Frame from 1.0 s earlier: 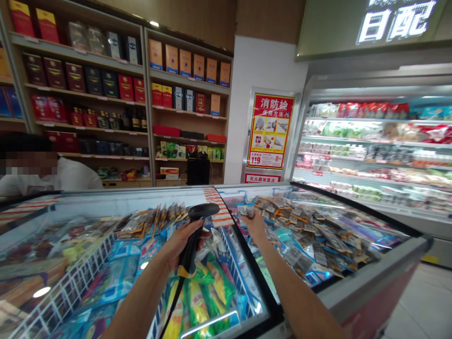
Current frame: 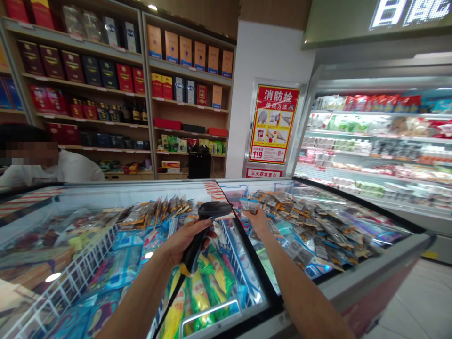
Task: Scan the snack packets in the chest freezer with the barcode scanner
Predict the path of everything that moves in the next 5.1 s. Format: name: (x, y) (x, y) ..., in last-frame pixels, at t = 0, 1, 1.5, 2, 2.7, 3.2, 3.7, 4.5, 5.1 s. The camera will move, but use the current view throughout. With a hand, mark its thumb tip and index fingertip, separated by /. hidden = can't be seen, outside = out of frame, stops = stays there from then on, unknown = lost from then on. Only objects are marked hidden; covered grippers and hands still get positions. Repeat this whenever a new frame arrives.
black and yellow barcode scanner: (203, 229) (205, 231) (198, 226) (154, 232) (134, 236) (199, 223) (209, 226) (205, 227) (208, 230)
small clear snack packet: (249, 205) (250, 205) (250, 205) (226, 207) (191, 210) hidden hidden hidden hidden
left hand: (213, 221)/(212, 226) (217, 224)/(215, 230) (209, 218)/(207, 224) (168, 222)/(167, 226) (149, 225)/(150, 227) (207, 214)/(208, 221) (216, 216)/(217, 223) (215, 217)/(216, 224) (218, 221)/(219, 226)

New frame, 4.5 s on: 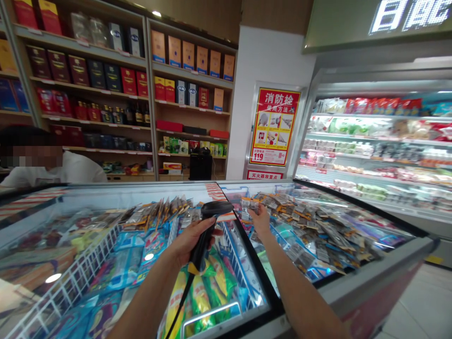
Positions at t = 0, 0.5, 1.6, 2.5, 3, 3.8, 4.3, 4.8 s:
black and yellow barcode scanner: (207, 228) (210, 230) (151, 234) (202, 226) (204, 224) (207, 228) stops
small clear snack packet: (249, 207) (251, 208) (202, 213) hidden hidden hidden hidden hidden
left hand: (217, 218)/(218, 225) (219, 222)/(221, 227) (162, 224)/(164, 226) (211, 218)/(211, 222) (213, 216)/(214, 221) (216, 221)/(218, 229) stops
right hand: (249, 209)/(252, 204) (250, 209)/(252, 204) (198, 213)/(212, 202) (250, 219)/(253, 216) (255, 213)/(255, 209) (252, 211)/(254, 208) stops

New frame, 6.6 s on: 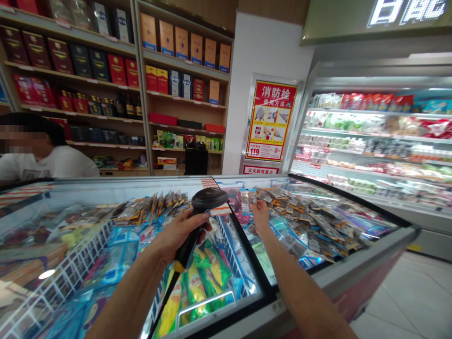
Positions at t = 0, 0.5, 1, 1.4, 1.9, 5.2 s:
black and yellow barcode scanner: (197, 218) (151, 225) (170, 224) (207, 216) (204, 219) (208, 221)
small clear snack packet: hidden hidden hidden (255, 227) (252, 208) hidden
left hand: (209, 214)/(207, 219) (167, 216)/(164, 220) (184, 216)/(181, 221) (218, 208)/(215, 213) (213, 209)/(213, 217) (217, 210)/(216, 217)

